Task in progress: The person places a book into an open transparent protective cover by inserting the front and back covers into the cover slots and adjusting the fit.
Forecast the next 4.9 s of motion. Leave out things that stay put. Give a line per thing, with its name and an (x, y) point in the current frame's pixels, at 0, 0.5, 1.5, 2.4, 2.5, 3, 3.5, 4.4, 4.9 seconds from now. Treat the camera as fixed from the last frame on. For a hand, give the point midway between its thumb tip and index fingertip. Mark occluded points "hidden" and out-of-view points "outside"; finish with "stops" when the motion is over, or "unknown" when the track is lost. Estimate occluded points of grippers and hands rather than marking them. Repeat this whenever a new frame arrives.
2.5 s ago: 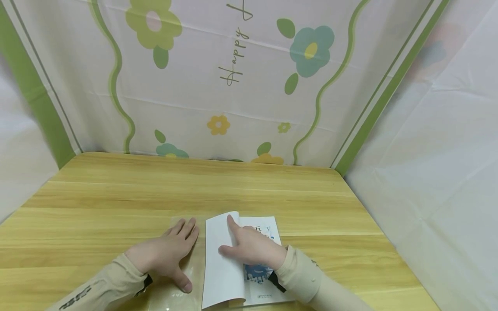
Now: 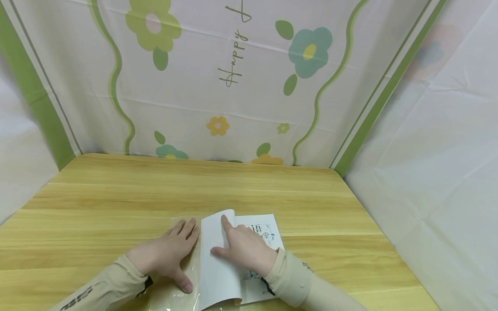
right hand: (217, 235) (216, 236) (220, 251) (221, 267) (221, 266) (221, 248) (226, 249) (224, 259) (222, 256)

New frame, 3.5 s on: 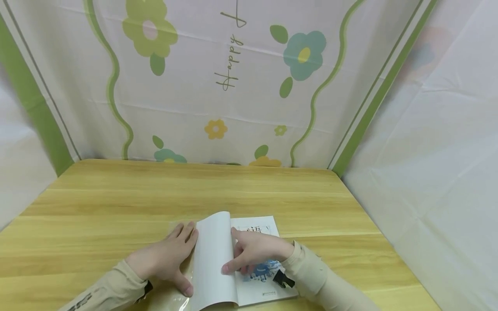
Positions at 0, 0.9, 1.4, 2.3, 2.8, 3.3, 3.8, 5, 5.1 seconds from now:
right hand: (225, 251) (223, 261) (221, 258) (222, 261) (221, 260) (221, 258) (221, 259) (222, 245) (222, 245)

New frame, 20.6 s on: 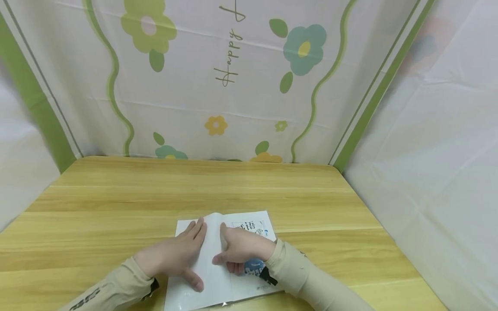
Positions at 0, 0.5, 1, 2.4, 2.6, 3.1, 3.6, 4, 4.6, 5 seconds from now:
right hand: (217, 245) (232, 232) (269, 225) (266, 227) (266, 227) (268, 228) (268, 228) (262, 227) (264, 225) (267, 226)

